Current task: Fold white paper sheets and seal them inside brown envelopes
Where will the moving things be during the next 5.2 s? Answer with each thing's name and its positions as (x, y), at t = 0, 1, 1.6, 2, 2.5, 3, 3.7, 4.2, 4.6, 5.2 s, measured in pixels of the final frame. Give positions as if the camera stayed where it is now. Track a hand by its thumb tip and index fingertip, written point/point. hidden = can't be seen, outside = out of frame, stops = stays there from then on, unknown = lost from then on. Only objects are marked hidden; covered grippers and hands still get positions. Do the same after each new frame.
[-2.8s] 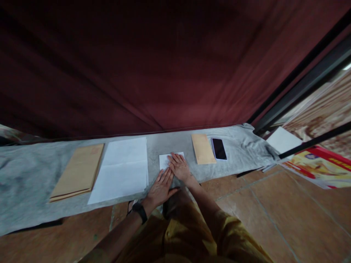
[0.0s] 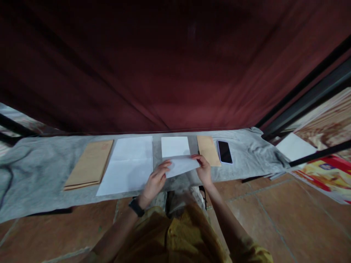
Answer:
left hand: (163, 174)/(171, 172) (166, 165)/(166, 167) (166, 162)/(164, 163) (167, 161)/(166, 155) (168, 165)/(168, 161) (166, 163)/(165, 160) (165, 161)/(165, 159) (167, 161)/(166, 159) (167, 164)/(167, 159) (171, 167)/(175, 161)
right hand: (195, 163)/(192, 160) (187, 162)/(186, 164) (187, 160)/(186, 161) (187, 159)/(187, 160) (186, 158)/(187, 160) (186, 156)/(187, 158) (185, 154)/(187, 155) stops

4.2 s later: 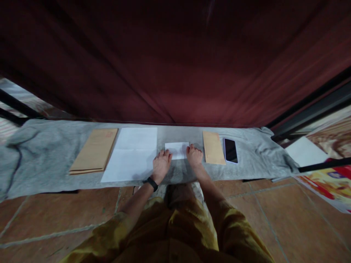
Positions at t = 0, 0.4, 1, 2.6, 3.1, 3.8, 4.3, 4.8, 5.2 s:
brown envelope: (96, 149) (96, 149) (96, 149) (96, 149) (95, 151) (82, 151) (141, 156) (146, 161) (144, 167)
left hand: (171, 155)/(169, 152) (170, 157)/(170, 153) (174, 161)/(178, 156) (84, 168)/(76, 163) (88, 168)/(79, 171) (70, 163)/(62, 167) (158, 173)/(152, 175) (162, 177)/(157, 178) (166, 184)/(166, 185)
right hand: (189, 148)/(191, 149) (189, 148)/(190, 147) (189, 148)/(190, 148) (177, 157)/(181, 146) (172, 159)/(174, 150) (174, 158)/(174, 150) (166, 161)/(164, 158) (164, 168)/(163, 168) (168, 168)/(165, 168)

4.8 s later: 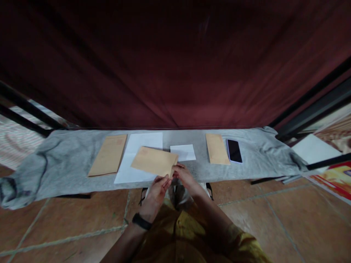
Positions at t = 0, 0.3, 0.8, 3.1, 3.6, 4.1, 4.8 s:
brown envelope: (155, 161) (152, 168) (156, 173) (166, 177) (165, 172) (161, 171) (158, 165)
left hand: (170, 177)/(165, 178) (174, 183)/(173, 184) (166, 185)/(166, 161) (165, 185)/(177, 170) (162, 179)/(171, 161) (160, 181)/(167, 160) (160, 174)/(160, 153)
right hand: (171, 168)/(170, 169) (174, 169)/(172, 169) (177, 172)/(173, 169) unknown

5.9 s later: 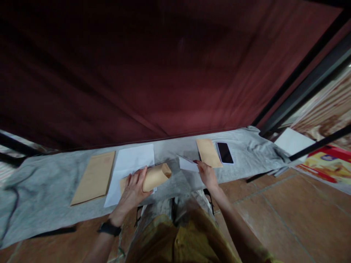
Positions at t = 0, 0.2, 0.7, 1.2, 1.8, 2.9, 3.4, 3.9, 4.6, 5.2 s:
folded white paper sheet: (189, 164) (189, 162) (183, 177) (183, 177) (178, 174) (174, 177) (176, 179) (181, 178) (187, 168) (184, 172)
brown envelope: (147, 180) (146, 179) (144, 181) (143, 180) (145, 178) (154, 179) (155, 180) (159, 177) (177, 155) (175, 158)
left hand: (150, 188)/(146, 167) (150, 188)/(143, 168) (150, 189)/(144, 171) (149, 187)/(145, 170) (151, 186)/(147, 169) (157, 188)/(155, 169) (156, 188)/(158, 169) (159, 186)/(163, 167) (170, 179)/(163, 163) (174, 175)/(168, 163)
right hand: (198, 166)/(193, 162) (200, 166)/(198, 164) (198, 176)/(192, 175) (195, 176)/(197, 184) (189, 172)/(187, 176) (178, 177)/(174, 178) (180, 179)/(179, 174) (183, 178)/(182, 180) (187, 166)/(187, 168) (180, 172)/(182, 172)

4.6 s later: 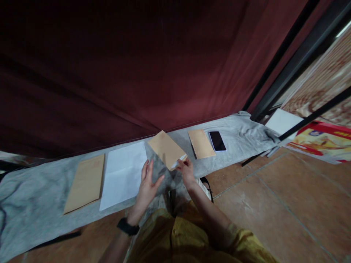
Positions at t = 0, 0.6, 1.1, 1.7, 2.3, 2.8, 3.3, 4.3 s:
left hand: (162, 175)/(153, 160) (168, 170)/(160, 159) (166, 170)/(163, 165) (161, 173)/(162, 167) (160, 175)/(163, 169) (160, 176)/(164, 171) (159, 177)/(164, 171) (161, 174)/(163, 175)
right hand: (179, 160)/(180, 162) (173, 166)/(175, 166) (176, 170)/(177, 168) (177, 175)/(170, 173) (176, 177)/(170, 172) (176, 177)/(170, 172) (175, 175)/(170, 169) (175, 168)/(173, 169)

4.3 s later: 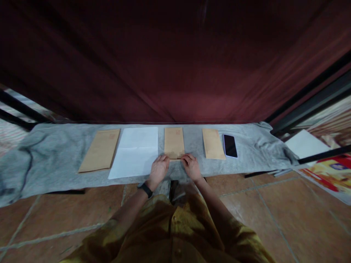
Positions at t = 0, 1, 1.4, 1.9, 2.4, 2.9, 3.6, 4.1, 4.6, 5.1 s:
left hand: (169, 162)/(170, 163) (174, 171)/(177, 162) (172, 172)/(176, 162) (174, 171)/(173, 161) (174, 171)/(170, 161) (171, 172)/(173, 161) (174, 170)/(173, 160) (172, 170)/(174, 160) (171, 168)/(170, 161) (170, 159)/(167, 153)
right hand: (183, 160)/(180, 160) (177, 166)/(174, 159) (175, 168)/(174, 160) (180, 167)/(179, 159) (183, 167)/(183, 158) (176, 170)/(174, 161) (180, 169)/(182, 159) (176, 168)/(176, 159) (180, 168)/(181, 159) (181, 168)/(180, 158)

